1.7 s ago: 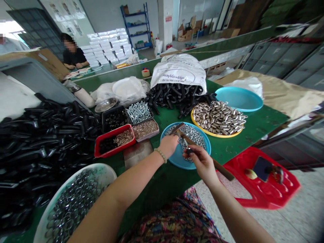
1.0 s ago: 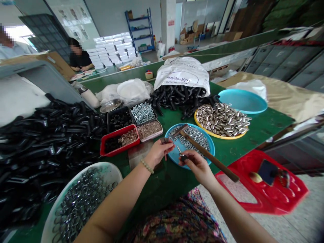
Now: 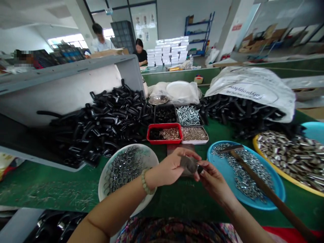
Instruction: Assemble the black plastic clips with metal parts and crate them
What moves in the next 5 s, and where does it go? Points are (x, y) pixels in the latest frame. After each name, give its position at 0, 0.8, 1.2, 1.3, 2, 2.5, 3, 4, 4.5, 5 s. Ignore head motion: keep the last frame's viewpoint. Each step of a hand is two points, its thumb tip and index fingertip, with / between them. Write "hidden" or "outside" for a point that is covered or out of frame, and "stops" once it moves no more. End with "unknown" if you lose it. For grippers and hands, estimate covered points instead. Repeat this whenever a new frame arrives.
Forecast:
wooden-handled hammer: (263, 186) (263, 186) (263, 186) (263, 186) (263, 186) (263, 186) (263, 186) (263, 186) (263, 186) (249, 173)
steel bolt with black plug: (199, 169) (189, 159) (188, 159) (183, 162) (188, 180) (190, 176) (182, 169) hidden hidden hidden
curved black plastic clip body: hidden hidden (129, 122) (140, 140) (177, 168) (177, 170) (174, 165) (183, 157) stops
left hand: (186, 159)/(196, 165) (142, 125)/(139, 125) (137, 127)/(135, 121) (145, 135)/(144, 130) (185, 173)/(182, 162) (190, 179)/(182, 160) (184, 174)/(178, 151) (183, 164)/(182, 149) stops
right hand: (203, 171)/(200, 166) (192, 164)/(190, 160) (193, 163)/(190, 159) (188, 166)/(184, 161) (192, 184)/(185, 180) (194, 178)/(187, 170) (184, 170)/(182, 161) (186, 145)/(185, 145) (186, 153)/(185, 155) (232, 159)/(232, 154)

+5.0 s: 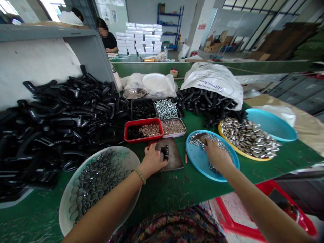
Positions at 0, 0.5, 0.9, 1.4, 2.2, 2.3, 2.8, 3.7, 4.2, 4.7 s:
wooden-handled hammer: (218, 155) (195, 153) (235, 159) stops
curved black plastic clip body: (165, 153) (165, 153) (163, 147) (165, 148) (168, 154) (169, 153) (171, 149) (171, 148) (166, 141) (171, 169)
shiny metal cap: hidden hidden hidden hidden (257, 134) (252, 133) (181, 144) (172, 137) (170, 136) (172, 144)
curved black plastic lever: hidden hidden hidden hidden hidden hidden hidden hidden (211, 119) (192, 159)
left hand: (165, 160)/(162, 146) (164, 159)/(165, 146) (156, 138)/(165, 139) (171, 140)/(161, 132) (162, 136)/(166, 140) (166, 138)/(167, 140) (181, 151)/(171, 131) (179, 144)/(177, 141) (174, 141)/(170, 140) (177, 150)/(174, 151)
right hand: (206, 146)/(205, 141) (186, 148)/(182, 143) (233, 134)/(231, 135) (244, 126)/(244, 126) (248, 132)/(255, 134) (247, 132)/(252, 132) (185, 147)/(184, 142) (175, 138)/(174, 136) (210, 118)/(211, 116) (192, 140)/(186, 148)

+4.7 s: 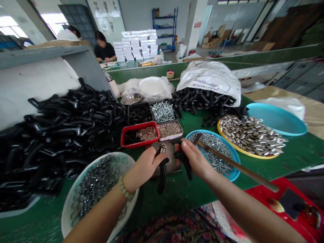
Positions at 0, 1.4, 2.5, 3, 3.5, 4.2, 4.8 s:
wooden-handled hammer: (230, 162) (230, 162) (230, 162) (230, 162) (223, 163) (173, 160) (201, 157)
curved black plastic clip body: (163, 173) (154, 164) (157, 161) (158, 162) (161, 164) stops
shiny metal cap: (163, 148) (163, 155) stops
curved black plastic lever: (184, 162) (153, 153) (158, 152) (159, 151) stops
left hand: (166, 153)/(165, 154) (145, 139)/(146, 140) (154, 152)/(157, 147) (154, 153)/(156, 145) (158, 155)/(161, 156) (155, 165)/(156, 153) (157, 167)/(155, 151)
right hand: (180, 143)/(177, 151) (149, 132)/(150, 133) (167, 151)/(167, 152) (168, 151)/(168, 152) (194, 147)/(194, 139) (175, 155)/(171, 148) (199, 152)/(197, 145)

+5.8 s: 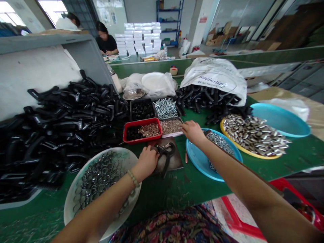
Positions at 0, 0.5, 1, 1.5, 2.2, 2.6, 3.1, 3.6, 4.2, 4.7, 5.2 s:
wooden-handled hammer: (223, 150) (223, 150) (223, 150) (223, 150) (223, 150) (223, 150) (223, 150) (223, 150) (223, 150) (230, 158) (181, 151)
thin copper punch: (186, 157) (186, 157) (186, 157) (186, 156) (185, 154) (185, 152) (172, 151) (170, 152) (176, 155) (181, 141) (181, 141)
left hand: (160, 154)/(159, 157) (169, 121)/(168, 125) (171, 120)/(170, 123) (162, 141)/(163, 140) (164, 149)/(164, 150) (163, 154)/(164, 154) (163, 156)/(164, 153) (163, 157)/(164, 152) (163, 157)/(164, 153) (162, 159)/(163, 156) (162, 158)/(162, 157)
right hand: (182, 130)/(181, 127) (173, 124)/(173, 125) (173, 134)/(172, 135) (169, 142)/(169, 143) (188, 159)/(183, 158) (187, 154)/(184, 150) (174, 150)/(173, 149) (173, 151)/(172, 150) (177, 139)/(178, 144) (217, 147)/(218, 140) (184, 149)/(180, 141)

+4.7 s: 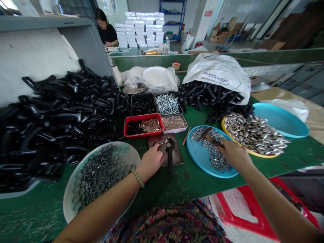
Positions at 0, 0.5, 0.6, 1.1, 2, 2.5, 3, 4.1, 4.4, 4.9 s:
wooden-handled hammer: (233, 155) (193, 148) (187, 148) (187, 149) (204, 163) (203, 167) (200, 166) (194, 163) (190, 161) (223, 152)
left hand: (163, 155)/(163, 152) (163, 154)/(163, 153) (163, 154)/(163, 154) (163, 155)/(163, 154) (175, 120)/(172, 121) (174, 121)/(171, 124) (168, 146)/(168, 146) (163, 158)/(162, 151) (158, 167)/(161, 161) (141, 128)/(141, 127)
right hand: (217, 145)/(219, 138) (186, 146)/(182, 138) (184, 145)/(180, 139) (184, 148)/(179, 140) (197, 152)/(192, 146) (197, 156)/(191, 149) (193, 156)/(188, 150) (188, 160)/(184, 150) (183, 158)/(178, 145) (215, 147)/(215, 138)

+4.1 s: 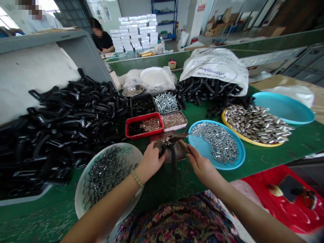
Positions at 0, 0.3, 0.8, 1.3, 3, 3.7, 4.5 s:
wooden-handled hammer: (193, 157) (191, 154) (225, 144) (228, 153) stops
curved black plastic clip body: (161, 148) (162, 149) (160, 151) (168, 147) hidden (34, 220) (34, 220)
shiny metal cap: (168, 140) (167, 140) (166, 139) (166, 139) hidden (51, 195) (51, 195)
curved black plastic lever: (174, 155) (173, 154) (173, 154) (177, 145) hidden (53, 216) (53, 216)
steel bolt: hidden hidden hidden hidden hidden (173, 123) (163, 150)
left hand: (165, 154)/(163, 148) (160, 163)/(163, 158) (141, 128)/(142, 127) (147, 134)/(149, 129) unknown
right hand: (189, 154)/(185, 145) (184, 153)/(178, 141) (216, 140)/(215, 131) (175, 148)/(179, 147) unknown

